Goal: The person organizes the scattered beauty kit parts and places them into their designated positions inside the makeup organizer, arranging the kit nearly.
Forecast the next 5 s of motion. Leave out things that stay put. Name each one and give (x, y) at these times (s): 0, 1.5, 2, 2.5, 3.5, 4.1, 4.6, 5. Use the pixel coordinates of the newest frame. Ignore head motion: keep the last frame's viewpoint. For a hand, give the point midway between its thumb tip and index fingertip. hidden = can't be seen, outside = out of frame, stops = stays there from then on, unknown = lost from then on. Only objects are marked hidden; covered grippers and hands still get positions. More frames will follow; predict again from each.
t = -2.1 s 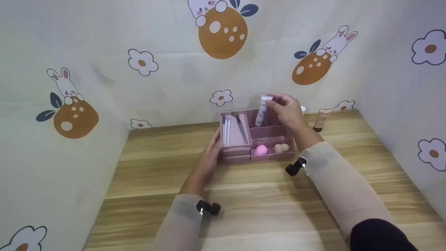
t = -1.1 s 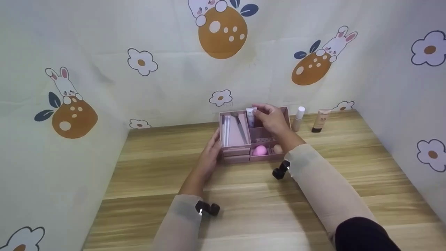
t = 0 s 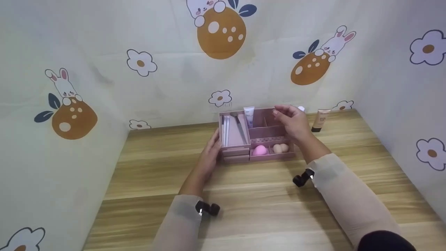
beige BB cream tube with black cap: (321, 120) (321, 120) (321, 120) (320, 120) (320, 121) (319, 121) (310, 121) (300, 120)
right hand: (271, 112) (318, 120) (326, 115) (326, 114) (323, 113) (323, 113) (315, 112) (305, 111)

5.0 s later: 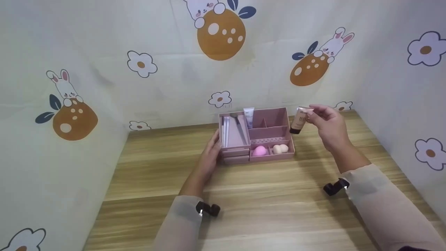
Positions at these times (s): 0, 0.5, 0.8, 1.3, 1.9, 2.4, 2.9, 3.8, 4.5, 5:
beige BB cream tube with black cap: (300, 121) (283, 118) (277, 116) (268, 113) (261, 116) (259, 121) stops
right hand: (305, 112) (287, 108) (281, 107) (271, 103) (263, 109) (259, 116) (265, 113) (289, 119) (301, 114) (300, 115)

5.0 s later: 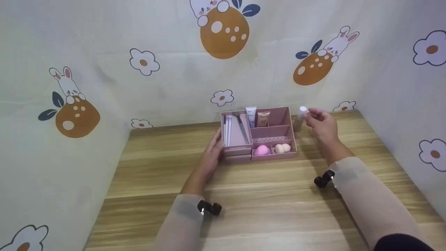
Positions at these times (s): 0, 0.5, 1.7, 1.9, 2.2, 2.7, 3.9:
foundation bottle with white cap: (300, 119) (299, 119) (300, 118) (302, 117) (304, 115) (301, 118) (284, 110)
right hand: (303, 115) (298, 113) (299, 112) (301, 111) (304, 109) (301, 110) (284, 103)

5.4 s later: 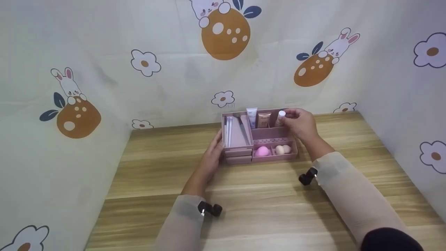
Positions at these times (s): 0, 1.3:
right hand: (278, 117) (289, 119)

